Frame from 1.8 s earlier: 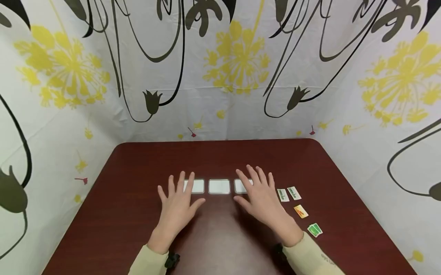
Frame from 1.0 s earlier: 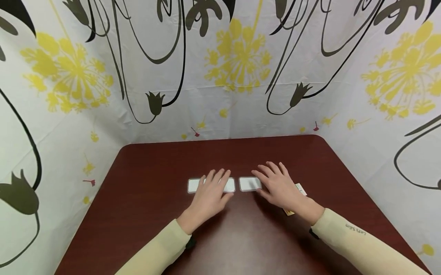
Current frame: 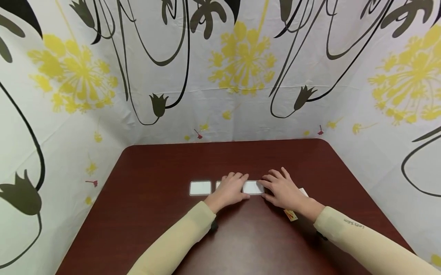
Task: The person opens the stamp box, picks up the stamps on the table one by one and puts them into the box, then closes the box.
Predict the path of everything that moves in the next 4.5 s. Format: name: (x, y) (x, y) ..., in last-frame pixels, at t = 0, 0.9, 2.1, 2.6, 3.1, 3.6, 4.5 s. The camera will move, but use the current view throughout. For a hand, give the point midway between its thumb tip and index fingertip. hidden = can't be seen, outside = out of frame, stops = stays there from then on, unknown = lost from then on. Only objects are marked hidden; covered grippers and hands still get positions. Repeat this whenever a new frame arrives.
clear plastic box lid: (253, 187) (253, 188) (253, 188) (253, 187) (254, 186) (253, 180) (250, 163)
left hand: (253, 185) (253, 189) (251, 192) (253, 190) (254, 188) (253, 180) (250, 163)
right hand: (264, 189) (263, 190) (263, 190) (263, 189) (265, 187) (265, 181) (261, 164)

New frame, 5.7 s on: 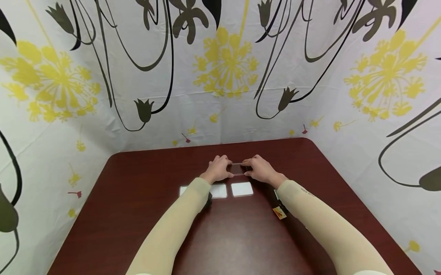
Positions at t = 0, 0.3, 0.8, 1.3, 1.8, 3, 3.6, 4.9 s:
left hand: (237, 169) (237, 169) (236, 169) (236, 167) (237, 170) (220, 177) (217, 189) (217, 195)
right hand: (247, 169) (247, 169) (247, 170) (246, 167) (247, 168) (232, 178) (227, 190) (226, 195)

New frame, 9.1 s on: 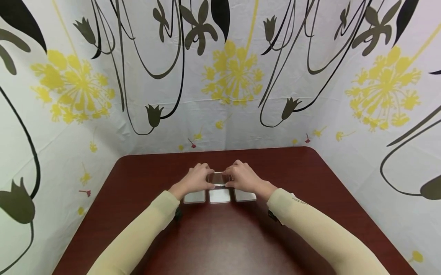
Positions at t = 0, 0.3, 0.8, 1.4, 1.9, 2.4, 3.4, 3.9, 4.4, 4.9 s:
left hand: (219, 180) (219, 175) (219, 173) (219, 177) (219, 177) (219, 177) (215, 175) (206, 180) (198, 189) (197, 196)
right hand: (228, 181) (227, 175) (227, 175) (227, 178) (227, 179) (227, 178) (226, 175) (218, 181) (209, 190) (205, 197)

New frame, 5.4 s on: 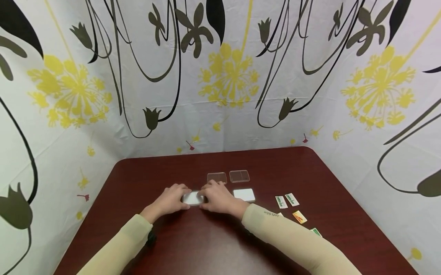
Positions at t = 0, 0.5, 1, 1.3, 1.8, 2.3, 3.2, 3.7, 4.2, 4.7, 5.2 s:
clear plastic box lid: (193, 198) (193, 200) (193, 199) (194, 199) (193, 199) (193, 199) (194, 198) (194, 187) (195, 179) stops
left hand: (195, 199) (195, 200) (196, 201) (195, 201) (195, 201) (195, 201) (196, 199) (195, 189) (194, 178) stops
right hand: (202, 201) (203, 204) (203, 204) (203, 204) (203, 203) (203, 203) (203, 202) (202, 192) (202, 179) stops

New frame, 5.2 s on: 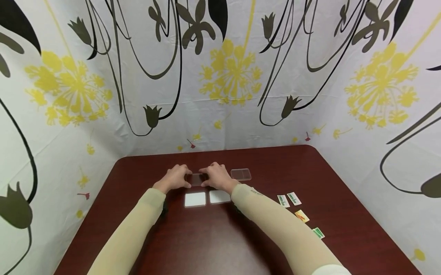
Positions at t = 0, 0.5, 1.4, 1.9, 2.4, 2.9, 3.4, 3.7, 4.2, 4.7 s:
left hand: (196, 180) (195, 179) (197, 178) (208, 182) (219, 187) (235, 193) (243, 194) stops
right hand: (203, 178) (204, 177) (209, 178) (216, 182) (230, 188) (248, 192) (267, 191) (273, 191) (277, 192) (281, 193)

